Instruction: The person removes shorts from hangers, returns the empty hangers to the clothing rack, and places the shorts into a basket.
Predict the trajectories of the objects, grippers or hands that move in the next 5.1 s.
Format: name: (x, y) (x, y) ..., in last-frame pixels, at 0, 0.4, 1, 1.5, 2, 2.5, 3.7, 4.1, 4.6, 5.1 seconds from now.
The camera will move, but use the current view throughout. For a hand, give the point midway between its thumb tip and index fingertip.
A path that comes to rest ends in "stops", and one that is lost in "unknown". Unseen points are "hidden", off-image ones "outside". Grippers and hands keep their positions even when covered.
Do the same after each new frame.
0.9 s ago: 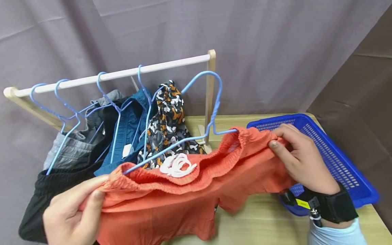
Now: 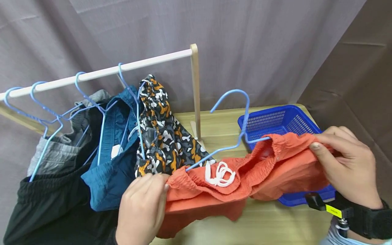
orange shorts: (239, 184) (260, 194) (237, 188) (234, 160) (231, 150) (230, 148) (223, 145) (224, 143) (220, 146) (222, 147)
light blue hanger: (238, 146) (248, 165) (213, 167) (206, 152) (201, 141) (203, 139) (197, 137) (197, 137) (195, 138) (195, 140)
left hand: (177, 181) (205, 193) (198, 180) (194, 166) (190, 158) (192, 157) (184, 155) (185, 154) (184, 156) (185, 159)
right hand: (314, 138) (328, 149) (284, 157) (284, 125) (285, 115) (268, 103) (266, 96) (267, 95) (263, 102) (260, 112)

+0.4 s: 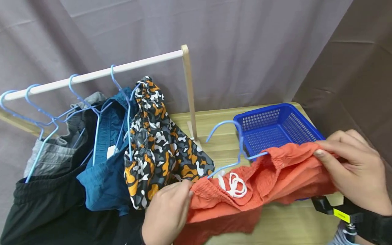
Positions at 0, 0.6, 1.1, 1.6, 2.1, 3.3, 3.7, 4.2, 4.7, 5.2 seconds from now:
orange shorts: (251, 191) (229, 185) (227, 158) (225, 148) (223, 146) (217, 143) (218, 142) (214, 144) stops
light blue hanger: (240, 162) (206, 165) (200, 151) (195, 140) (197, 138) (191, 136) (191, 136) (189, 138) stops
left hand: (198, 190) (192, 178) (187, 165) (183, 156) (185, 156) (178, 154) (178, 153) (178, 155) stops
right hand: (318, 145) (275, 154) (277, 123) (279, 113) (261, 102) (259, 95) (260, 94) (257, 101) (254, 111) (252, 102)

